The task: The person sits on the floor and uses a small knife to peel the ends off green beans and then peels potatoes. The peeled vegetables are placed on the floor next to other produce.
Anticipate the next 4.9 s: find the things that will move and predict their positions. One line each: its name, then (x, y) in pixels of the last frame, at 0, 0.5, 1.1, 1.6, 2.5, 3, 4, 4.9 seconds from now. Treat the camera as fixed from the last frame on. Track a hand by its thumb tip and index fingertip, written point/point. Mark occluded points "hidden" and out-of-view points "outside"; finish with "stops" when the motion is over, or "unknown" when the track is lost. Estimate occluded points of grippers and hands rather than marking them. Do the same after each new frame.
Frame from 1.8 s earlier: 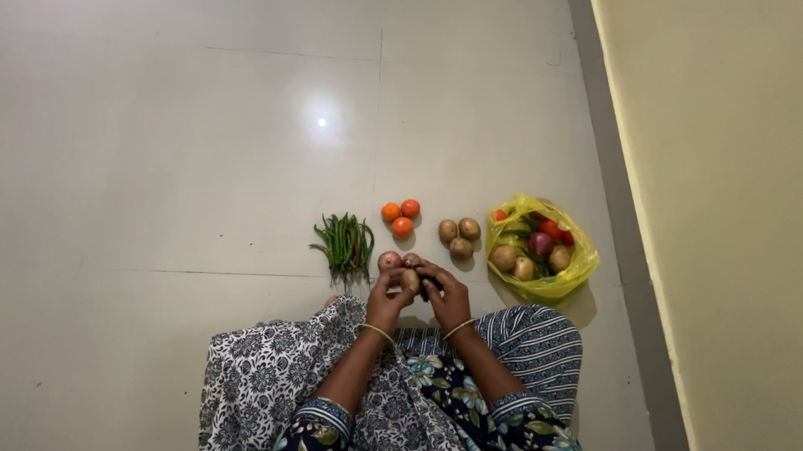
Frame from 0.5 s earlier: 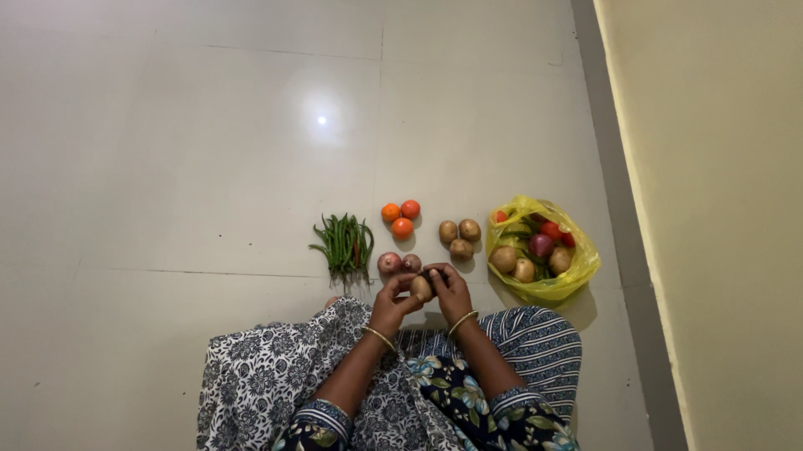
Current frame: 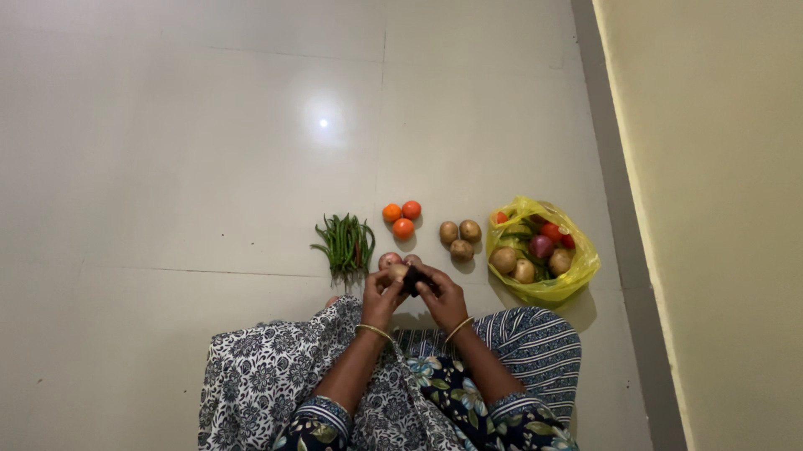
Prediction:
light brown potato: (398, 274) (403, 277) (414, 283) (406, 278) (411, 279) (396, 276) stops
small black cloth: (415, 281) (423, 280) (433, 275) (423, 274) (424, 283) (412, 279) (415, 279) (420, 277)

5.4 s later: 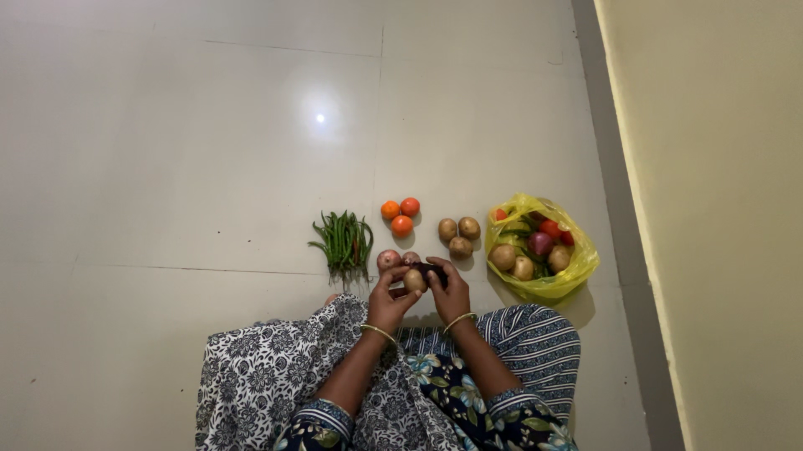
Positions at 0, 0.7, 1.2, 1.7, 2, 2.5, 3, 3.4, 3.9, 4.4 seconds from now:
light brown potato: (414, 281) (390, 269) (420, 282) (406, 273) (405, 274) (418, 286) (433, 290) (428, 298) (419, 299) (425, 300)
small black cloth: (430, 273) (424, 273) (440, 275) (419, 272) (412, 272) (415, 296) (420, 292) (412, 297) (404, 299) (411, 296)
left hand: (419, 292)/(406, 270) (398, 277)/(382, 260) (421, 293)/(412, 271) (412, 284)/(398, 264) (416, 286)/(402, 264) (426, 303)/(413, 263) (277, 298)/(268, 275) (330, 327)/(324, 319) (333, 326)/(328, 322) (324, 342)/(321, 339)
right hand: (429, 274)/(430, 260) (434, 272)/(432, 266) (440, 271)/(442, 263) (430, 284)/(420, 262) (421, 277)/(413, 261) (428, 276)/(413, 267) (448, 279)/(429, 275) (438, 287)/(425, 280) (426, 290)/(414, 283) (430, 291)/(421, 282)

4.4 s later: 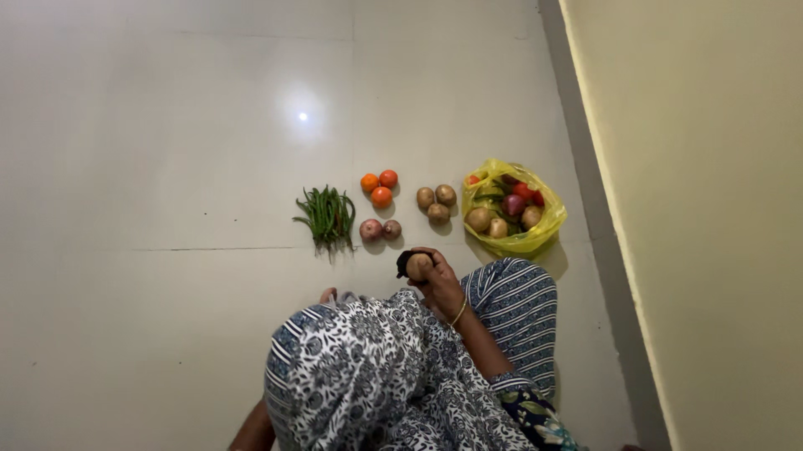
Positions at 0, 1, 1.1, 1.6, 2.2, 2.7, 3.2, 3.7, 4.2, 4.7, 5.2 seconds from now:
light brown potato: (419, 267) (438, 238) (445, 235) (435, 238) (420, 234) (431, 235) (425, 234) (439, 242) (426, 236) (436, 242) (423, 233)
small black cloth: (405, 264) (423, 230) (443, 223) (446, 231) (430, 225) (444, 231) (437, 227) (449, 233) (440, 234) (451, 239) (438, 234)
left hand: (322, 321)/(319, 319) (380, 208)/(383, 193) (427, 219)/(424, 203) (433, 234)/(433, 231) (417, 227)/(419, 225) (420, 230)/(426, 226) (424, 234)/(426, 219) (431, 239)/(435, 228) (424, 237)/(424, 225) (429, 242)/(430, 229) (421, 235)/(419, 222)
right hand: (423, 257)/(414, 251) (437, 233)/(433, 219) (442, 231)/(440, 216) (443, 233)/(442, 216) (437, 239)/(431, 223) (454, 235)/(450, 225) (442, 240)/(442, 231) (460, 236)/(452, 225) (443, 246)/(440, 237) (456, 239)/(450, 228) (439, 245)/(436, 233)

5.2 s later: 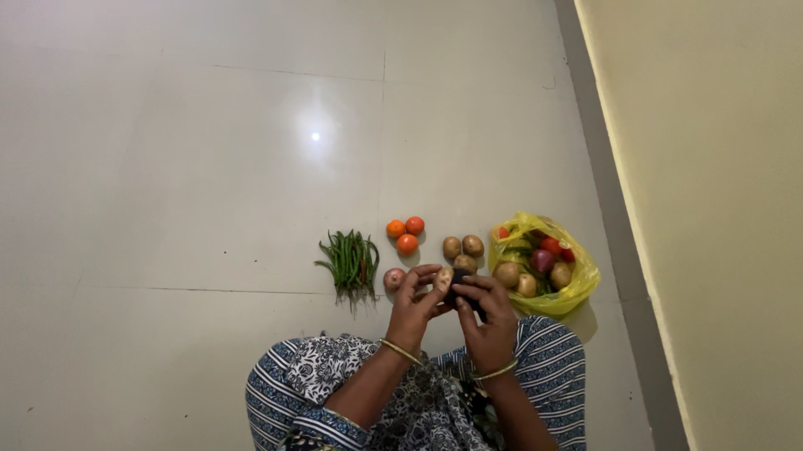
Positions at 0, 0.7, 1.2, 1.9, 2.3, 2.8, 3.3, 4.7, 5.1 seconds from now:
light brown potato: (444, 282) (447, 281) (449, 290) (443, 278) (463, 307) (441, 294) (442, 300) (427, 291) (430, 296)
small black cloth: (460, 287) (467, 289) (459, 285) (456, 290) (476, 302) (455, 296) (454, 297) (444, 302) (445, 297)
left hand: (442, 285)/(440, 269) (445, 288)/(441, 269) (451, 295)/(446, 273) (447, 288)/(440, 268) (463, 313)/(456, 290) (447, 300)/(432, 279) (447, 309)/(434, 287) (438, 300)/(418, 277) (443, 307)/(425, 282)
right hand: (461, 298)/(458, 286) (467, 299)/(468, 275) (470, 295)/(467, 274) (460, 299)/(461, 278) (485, 292)/(471, 281) (459, 297)/(454, 282) (461, 293)/(449, 282) (449, 300)/(442, 286) (450, 301)/(445, 287)

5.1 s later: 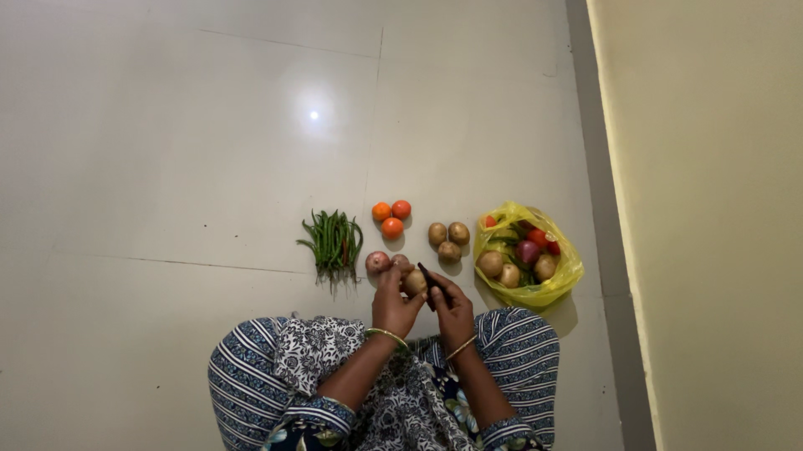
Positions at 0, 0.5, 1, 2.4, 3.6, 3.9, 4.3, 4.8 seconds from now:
left hand: (426, 294)/(410, 268) (427, 292)/(413, 261) (422, 297)/(412, 264) (434, 304)/(426, 274) (434, 294)/(424, 270) (424, 285)/(405, 262) (427, 292)/(413, 264) (429, 290)/(406, 265)
right hand: (434, 289)/(430, 275) (436, 286)/(428, 274) (430, 289)/(428, 274) (451, 278)/(434, 273) (449, 280)/(437, 275) (437, 284)/(433, 271) (436, 288)/(433, 275) (441, 283)/(434, 274)

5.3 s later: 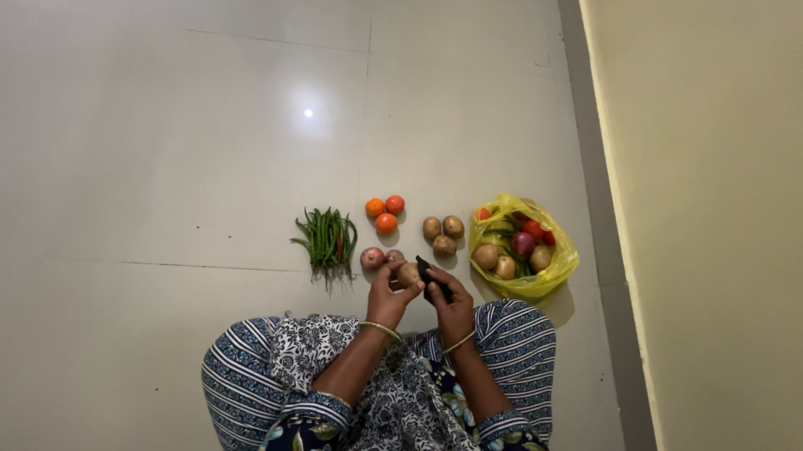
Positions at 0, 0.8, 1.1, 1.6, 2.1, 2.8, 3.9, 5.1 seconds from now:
light brown potato: (408, 274) (408, 278) (426, 285) (413, 272) (421, 286) (410, 274) (410, 271) (406, 276)
left hand: (422, 285)/(404, 263) (422, 284)/(401, 273) (434, 295)/(416, 278) (423, 280)/(401, 263) (433, 294)/(419, 272) (418, 286)/(401, 264) (422, 284)/(407, 256) (419, 288)/(404, 264)
right hand: (432, 285)/(428, 273) (430, 287)/(428, 275) (447, 277)/(437, 270) (433, 281)/(430, 273) (443, 276)/(433, 274) (430, 282)/(428, 277) stops

